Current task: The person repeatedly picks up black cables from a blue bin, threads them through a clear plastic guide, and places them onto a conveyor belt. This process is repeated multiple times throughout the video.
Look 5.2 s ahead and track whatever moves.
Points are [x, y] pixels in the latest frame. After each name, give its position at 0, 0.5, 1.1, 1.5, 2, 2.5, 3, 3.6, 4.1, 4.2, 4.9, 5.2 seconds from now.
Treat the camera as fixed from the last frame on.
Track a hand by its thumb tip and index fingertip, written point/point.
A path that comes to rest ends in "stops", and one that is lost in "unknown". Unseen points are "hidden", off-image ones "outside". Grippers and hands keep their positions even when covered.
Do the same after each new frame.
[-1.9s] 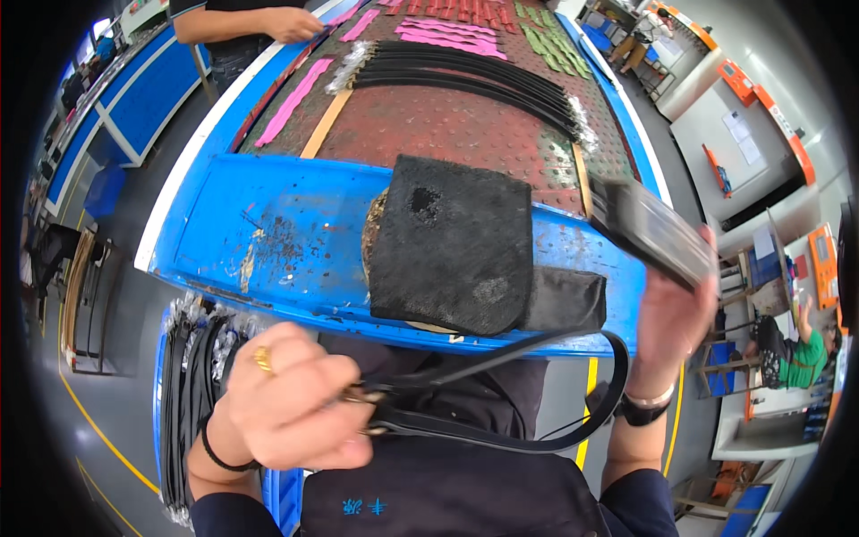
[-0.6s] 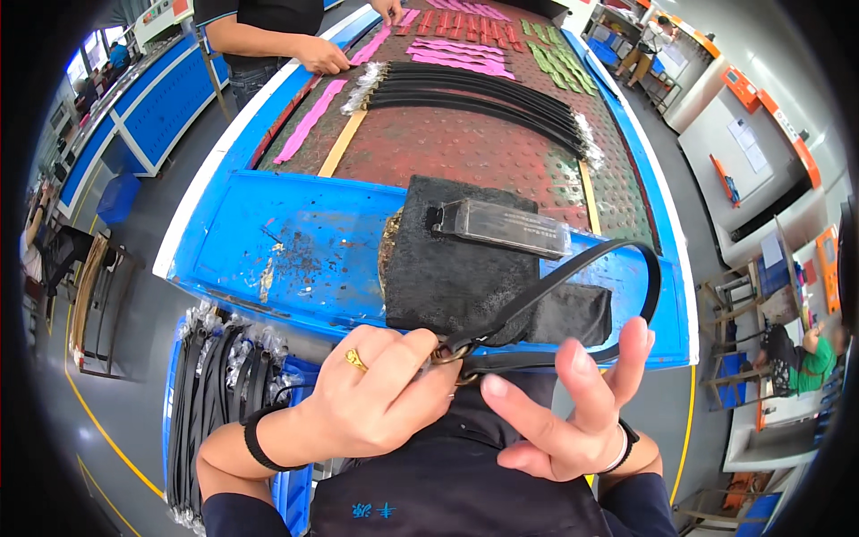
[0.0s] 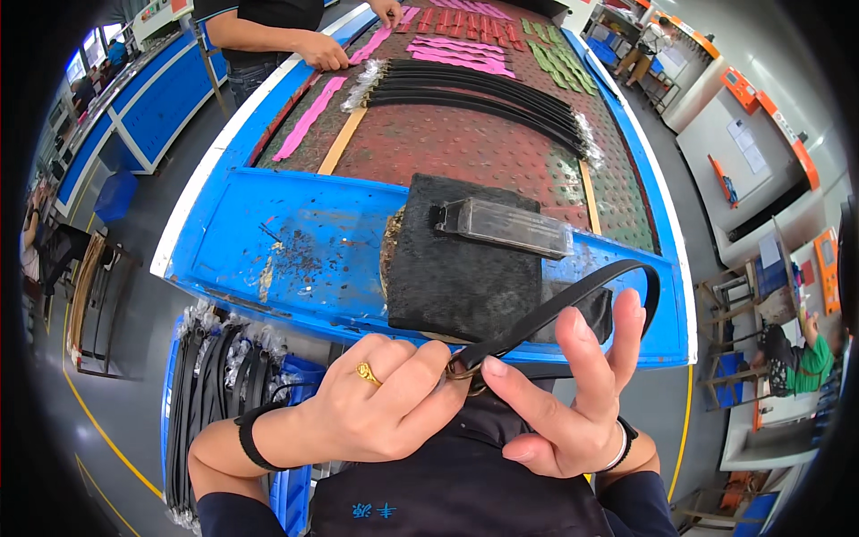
black strap with metal clasps: [651, 279] [607, 357] [616, 413] [606, 407] [595, 406] [593, 416] [603, 405] [657, 302] [612, 325] [596, 349] [607, 370] [632, 217]
left hand: [444, 379]/[450, 372] [380, 392]/[393, 382] [394, 414]/[413, 406] [394, 416]/[413, 409] [395, 417]/[413, 410] [408, 422]/[424, 414] [388, 413]/[409, 401] [366, 394]/[378, 372] [374, 409]/[384, 392] [383, 413]/[390, 397] [384, 413]/[392, 394] [317, 354]/[310, 329]
right hand: [495, 445]/[490, 372] [670, 321]/[664, 277] [551, 460]/[533, 397] [588, 456]/[560, 390] [598, 358]/[581, 328] [559, 458]/[514, 402] [608, 367]/[574, 327] [575, 338]/[577, 316] [643, 307]/[631, 278] [638, 363]/[617, 304] [652, 342]/[605, 289] [589, 332]/[590, 312]

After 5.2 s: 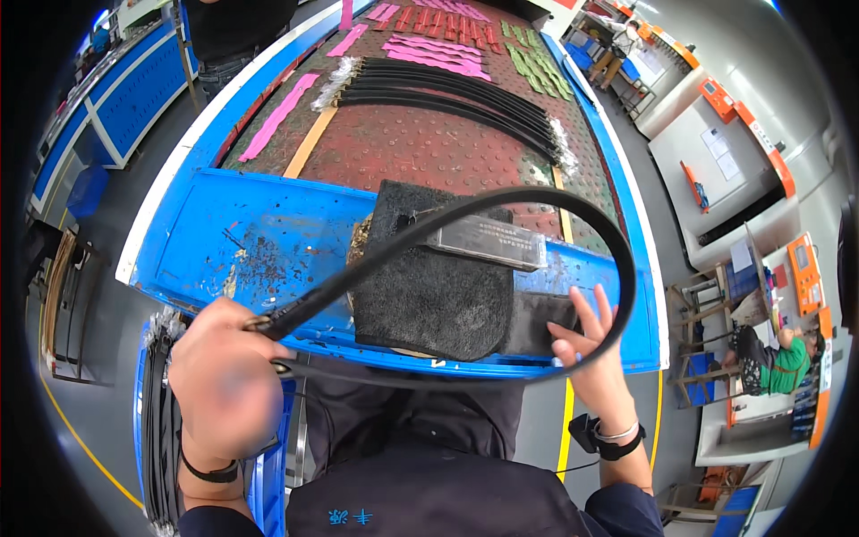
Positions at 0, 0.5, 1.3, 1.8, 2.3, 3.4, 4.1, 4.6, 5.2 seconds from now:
black strap with metal clasps: [611, 235] [515, 111] [606, 174] [597, 240] [591, 247] [621, 249] [393, 38] [358, 38] outside
clear plastic applicator box: [483, 240] [473, 238] [668, 304] [578, 383] [568, 389] [570, 392] [653, 269] [492, 254] [470, 260]
left hand: [280, 380]/[271, 353] [217, 337]/[218, 319] [342, 351]/[337, 325] [397, 389]/[408, 368] [399, 396]/[408, 374] [388, 411]/[417, 390] [194, 291]/[213, 288] [174, 304]/[195, 289] [184, 319]/[183, 318]
right hand: [559, 342]/[560, 322] [517, 283]/[529, 226] [732, 343]/[711, 271] [666, 394]/[670, 292] [659, 402]/[669, 295] [667, 392]/[665, 289] [699, 313]/[697, 268] [502, 278]/[515, 245] [552, 338]/[556, 317]

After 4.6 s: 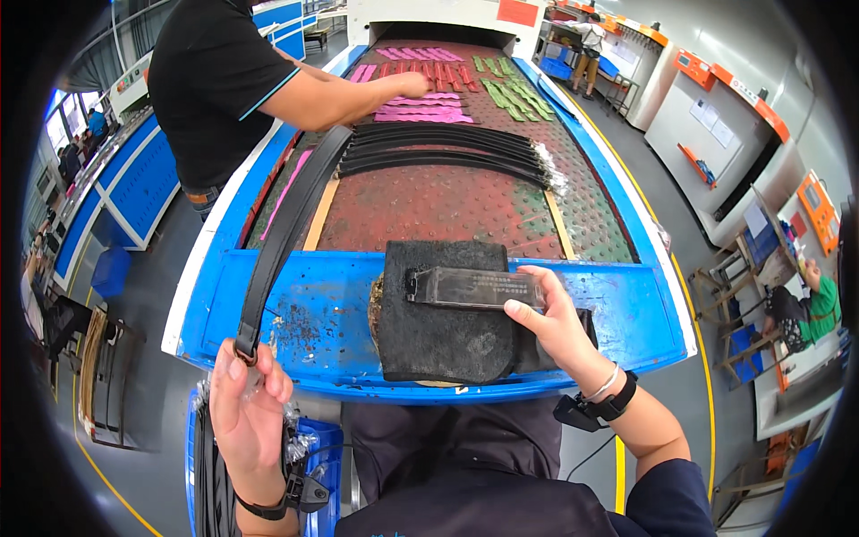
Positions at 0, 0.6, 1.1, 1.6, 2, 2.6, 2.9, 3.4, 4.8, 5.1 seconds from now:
black strap with metal clasps: [338, 134] [321, 103] [536, 182] [553, 177] [574, 178] [503, 210] [527, 255] [551, 270] [580, 259] [583, 260]
left hand: [232, 360]/[247, 349] [243, 370]/[240, 371] [412, 421]/[396, 408] [427, 438]/[426, 426] [432, 431]/[431, 438] [396, 405]/[379, 396] [411, 417]/[399, 409] [426, 435]/[414, 422] [431, 444]/[437, 429] [431, 446]/[436, 431]
right hand: [507, 306]/[517, 274] [565, 351]/[567, 331] [532, 460]/[512, 423] [496, 480]/[466, 437] [490, 482]/[467, 423] [573, 372]/[571, 351] [595, 436]/[583, 395] [547, 464]/[519, 418] [535, 463]/[510, 406] [533, 440]/[512, 382]

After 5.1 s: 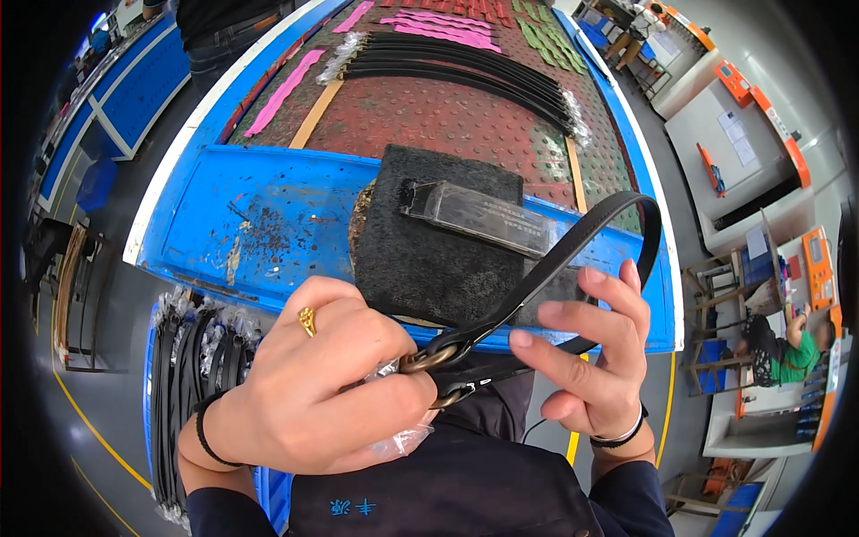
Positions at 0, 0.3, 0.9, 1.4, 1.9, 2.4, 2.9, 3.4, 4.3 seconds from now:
black strap with metal clasps: [646, 204] [644, 163] outside outside outside outside outside [558, 51] [470, 71]
left hand: [407, 407]/[420, 393] [394, 378]/[376, 354] [281, 237]/[322, 275] [336, 272]/[375, 261] [448, 310]/[457, 265] [496, 355]/[499, 265] [529, 369]/[522, 260] [286, 84]/[297, 92] [321, 82]/[320, 81]
right hand: [540, 421]/[520, 339] [629, 363]/[613, 323] [566, 343]/[573, 316] [587, 340]/[589, 319] [468, 347]/[482, 315] [491, 313]/[507, 302] [540, 297]/[542, 300] [682, 216]/[685, 229] [605, 159]/[608, 164]

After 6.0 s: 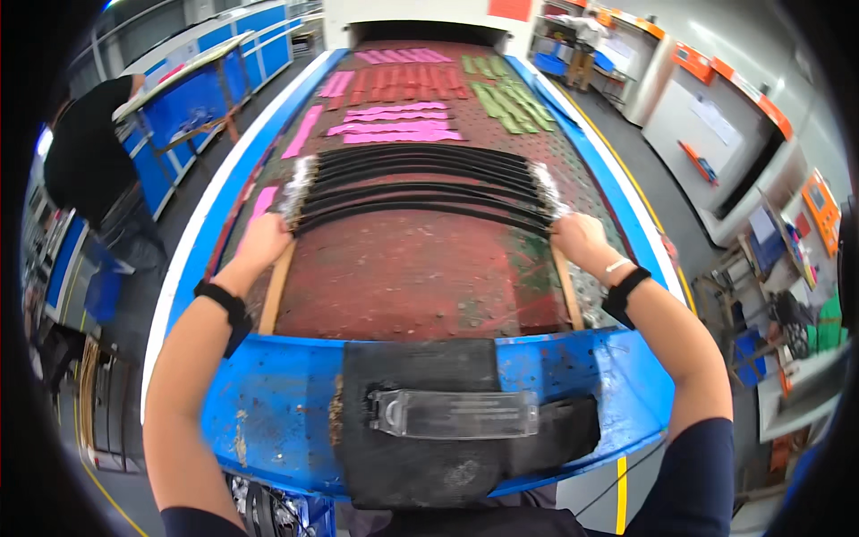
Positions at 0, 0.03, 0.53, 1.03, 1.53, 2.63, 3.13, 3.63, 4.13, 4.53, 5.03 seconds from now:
left hand: [286, 237]/[282, 236] [286, 237]/[282, 235] [292, 234]/[289, 232] [293, 235]/[288, 232] [271, 220]/[257, 219] [207, 501]/[199, 498] [235, 480]/[217, 469] [199, 513]/[188, 499] [247, 517]/[235, 513] [250, 519]/[231, 506] [211, 516]/[206, 516]
right hand: [557, 237]/[564, 238] [558, 237]/[565, 239] [564, 239]/[569, 240] [566, 240]/[571, 235] [646, 274]/[651, 269] [580, 441]/[569, 456] stops

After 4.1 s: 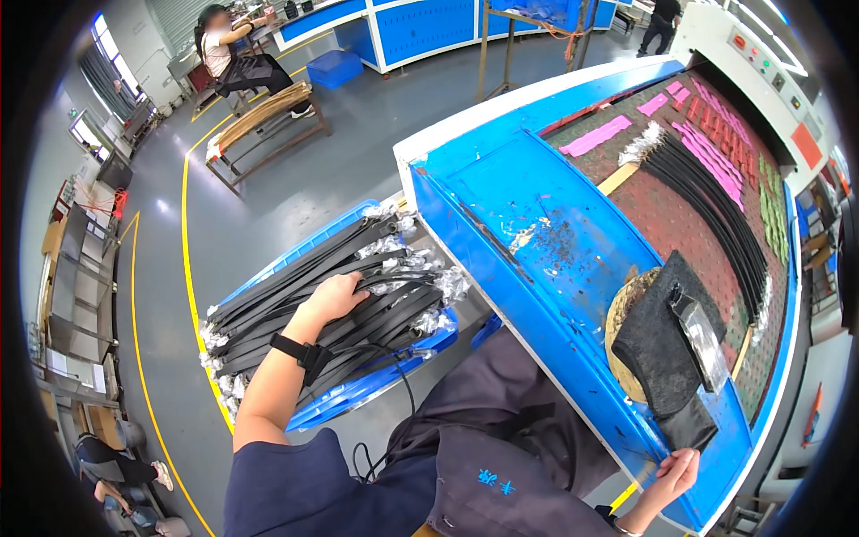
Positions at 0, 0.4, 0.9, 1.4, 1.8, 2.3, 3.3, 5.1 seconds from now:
black strap with metal clasps: hidden hidden hidden hidden hidden [321, 310] [306, 311] [624, 462]
left hand: [366, 296]/[356, 284] [375, 299]/[372, 276] [355, 263]/[347, 260] [326, 309]/[326, 295] [357, 260]/[354, 248] [380, 278]/[371, 267] [313, 261]/[309, 300] [604, 449]/[612, 427]
right hand: [692, 449]/[673, 459] [691, 449]/[672, 458] [692, 449]/[672, 459] [692, 450]/[672, 459] [692, 448]/[673, 458] [691, 450]/[671, 459] [684, 449]/[681, 452] [631, 454]/[624, 444]

